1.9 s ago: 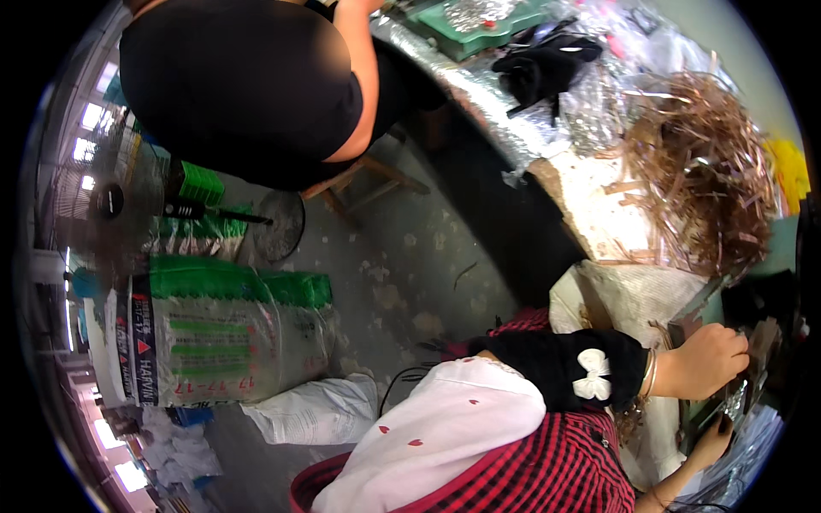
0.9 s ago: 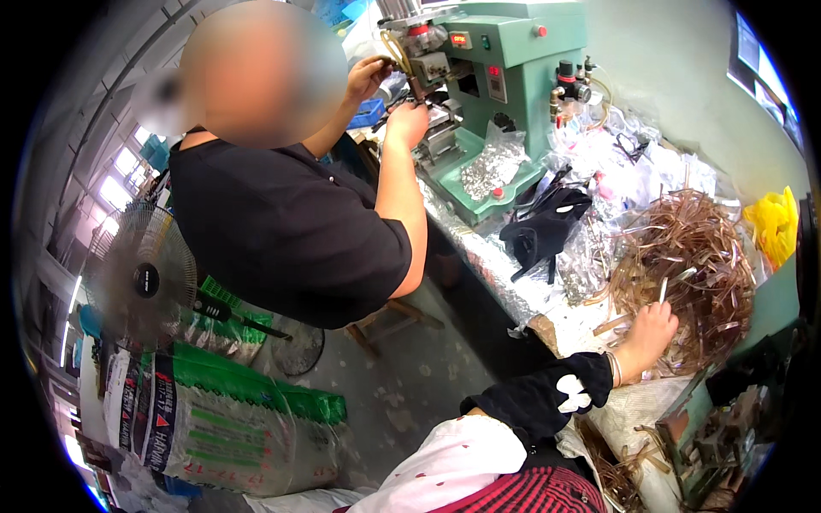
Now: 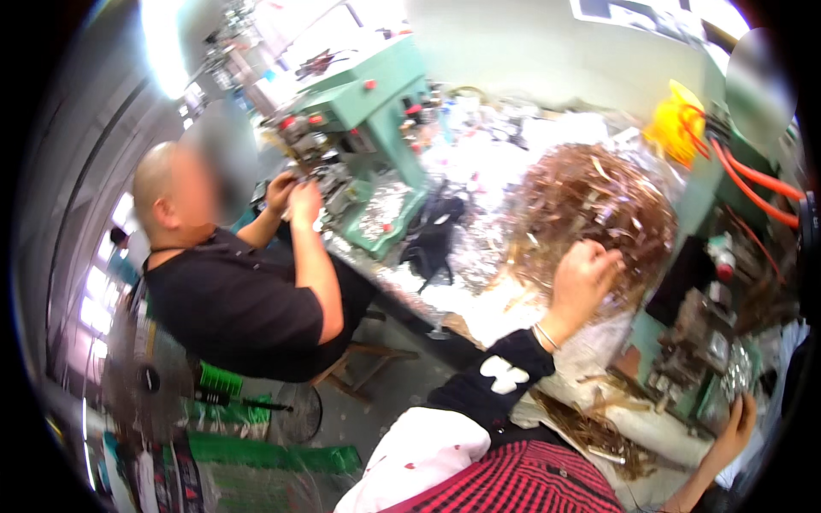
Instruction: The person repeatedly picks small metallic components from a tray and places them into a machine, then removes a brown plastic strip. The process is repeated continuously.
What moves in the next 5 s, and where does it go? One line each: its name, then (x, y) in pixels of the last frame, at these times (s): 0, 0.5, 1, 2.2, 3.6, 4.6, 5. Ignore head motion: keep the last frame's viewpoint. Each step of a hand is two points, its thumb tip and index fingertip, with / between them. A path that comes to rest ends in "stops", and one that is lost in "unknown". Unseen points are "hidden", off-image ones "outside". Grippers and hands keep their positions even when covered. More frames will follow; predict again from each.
brown translucent plastic strip: (597, 232) (617, 219) (716, 298) hidden hidden hidden hidden
brown translucent plastic strip: hidden hidden hidden hidden (627, 273) (493, 400) (524, 398)
left hand: (616, 266)/(614, 255) (602, 230)/(604, 222) (696, 312)/(702, 304) (633, 284)/(636, 278) (646, 287)/(644, 284) (489, 408)/(492, 411) (448, 457)/(445, 457)
right hand: (739, 404)/(746, 393) (713, 339)/(729, 324) (714, 364)/(736, 328) (733, 380)/(737, 371) (737, 361)/(752, 346) (736, 419)/(744, 405) (749, 394)/(754, 381)

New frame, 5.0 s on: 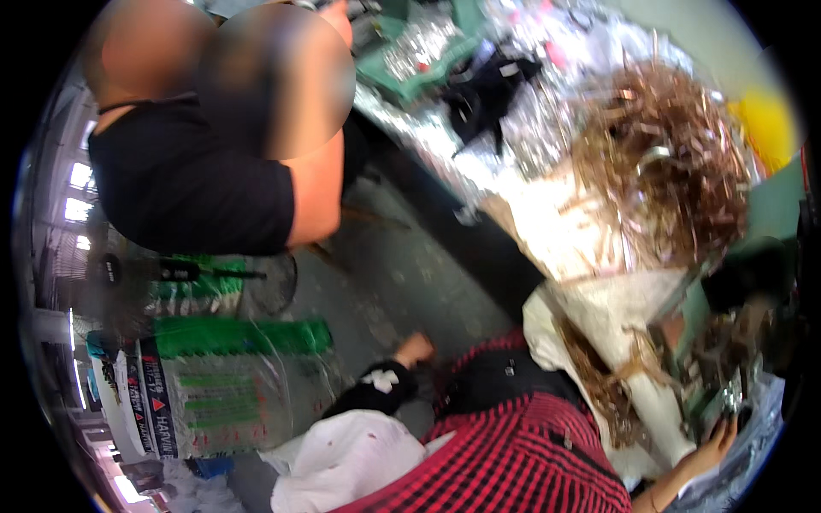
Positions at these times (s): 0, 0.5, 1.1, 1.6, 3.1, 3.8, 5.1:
brown translucent plastic strip: (541, 319) (600, 336) (674, 356) (414, 12) (681, 411) (681, 411) hidden
left hand: (428, 351)/(425, 350) (538, 294)/(528, 285) (691, 396)/(710, 394) (442, 26)/(434, 40) (690, 273)/(699, 275) (591, 176)/(591, 174) (721, 409)/(729, 415)

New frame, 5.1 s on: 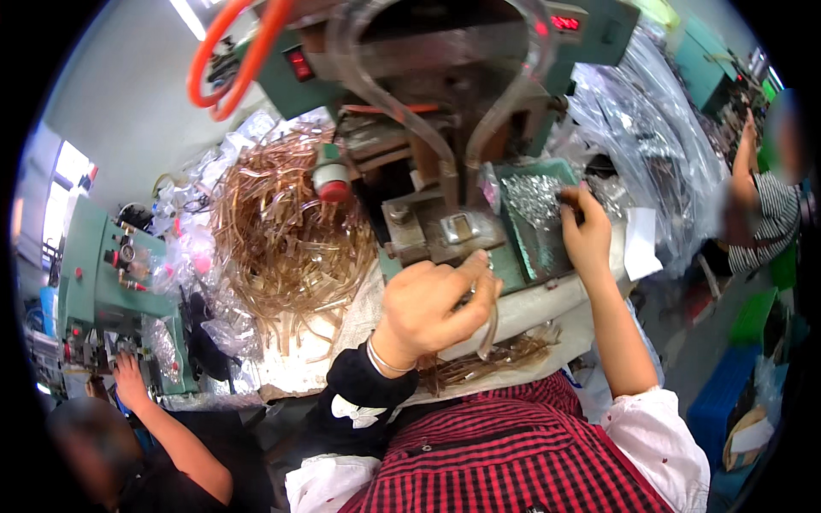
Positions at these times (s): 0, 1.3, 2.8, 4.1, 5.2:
brown translucent plastic strip: (491, 321) (543, 261) hidden hidden hidden
brown translucent plastic strip: hidden hidden (302, 224) hidden (478, 310)
left hand: (492, 283)/(493, 283) (260, 318)/(258, 314) (361, 199)/(358, 190) (397, 309)/(386, 278) (324, 302)/(323, 297)
right hand: (567, 213)/(565, 201) (575, 228)/(573, 217) (467, 211)/(476, 180) (568, 234)/(570, 227) (477, 214)/(487, 186)

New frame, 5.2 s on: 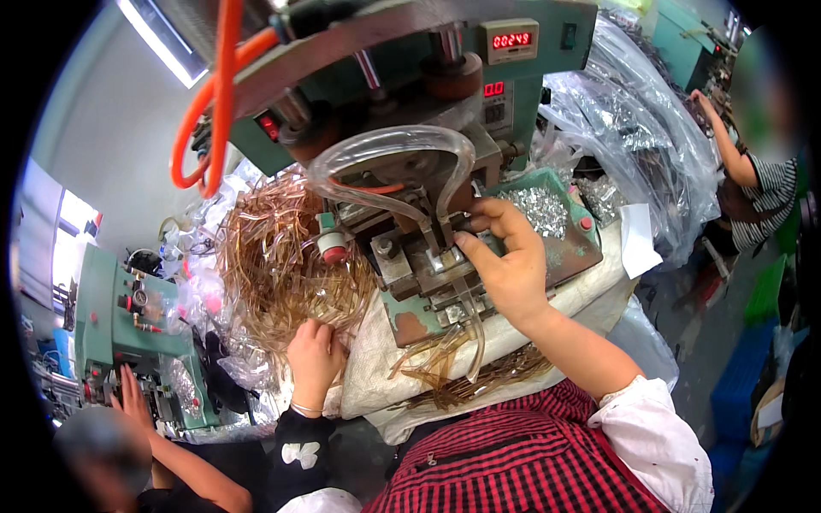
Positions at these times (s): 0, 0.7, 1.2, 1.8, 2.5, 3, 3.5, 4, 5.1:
brown translucent plastic strip: hidden hidden hidden hidden hidden hidden hidden (436, 341) (556, 273)
left hand: (335, 329)/(333, 325) (318, 347)/(316, 343) (477, 282)/(500, 292) (483, 281)/(500, 286) (335, 330)/(331, 321) (331, 302)/(317, 287) (370, 266)/(358, 265) (447, 318)/(448, 307) (296, 350)/(293, 348)
right hand: (466, 237)/(473, 209) (542, 251)/(542, 226) (541, 239)/(545, 237) (550, 245)/(553, 237) (554, 204)/(548, 191) (514, 205)/(514, 182) (491, 219)/(497, 187) (503, 258)/(492, 210) (575, 219)/(574, 208)

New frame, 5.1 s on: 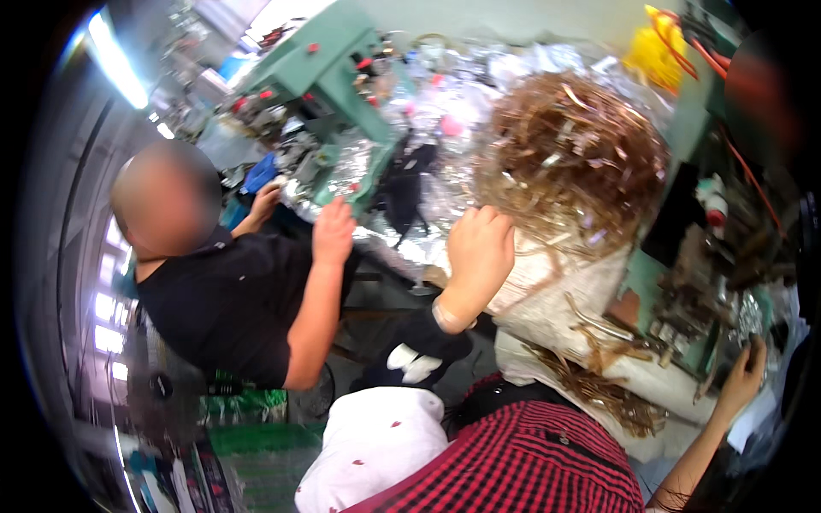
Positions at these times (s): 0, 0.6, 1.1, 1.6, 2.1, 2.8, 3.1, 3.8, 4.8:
brown translucent plastic strip: hidden hidden (714, 184) (665, 374) (655, 369) (697, 363) (697, 363) hidden hidden
brown translucent plastic strip: hidden hidden hidden hidden hidden hidden (530, 222) hidden (718, 347)
left hand: (513, 233)/(512, 229) (504, 256)/(510, 240) (735, 238)/(727, 223) (704, 342)/(712, 338) (704, 334)/(716, 338) (518, 248)/(517, 244) (512, 234)/(512, 226) (676, 342)/(694, 334) (515, 273)/(521, 264)
right hand: (749, 347)/(755, 338) (753, 361)/(757, 349) (745, 288)/(756, 268) (725, 341)/(732, 327) (729, 360)/(734, 357) (742, 326)/(747, 317) (745, 362)/(750, 354) (727, 311)/(752, 274) (742, 346)/(745, 343)

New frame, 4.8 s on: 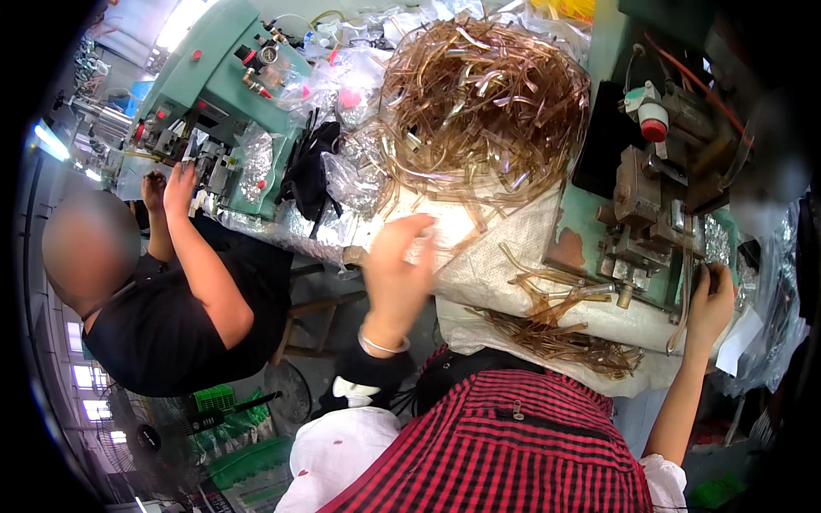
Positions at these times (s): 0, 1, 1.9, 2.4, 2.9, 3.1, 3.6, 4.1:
left hand: (430, 237)/(434, 226) (541, 170)/(555, 160) (661, 263)/(680, 263) (493, 243)/(505, 233) (405, 198)/(405, 192) (455, 219)/(460, 206) (596, 207)/(599, 173) (653, 294)/(680, 291)
right hand: (710, 271)/(713, 268) (678, 207)/(696, 179) (724, 272)/(730, 261) (711, 281)/(714, 276) (719, 294)/(722, 285) (698, 258)/(706, 240) (685, 224)/(700, 189) (712, 269)/(715, 252)

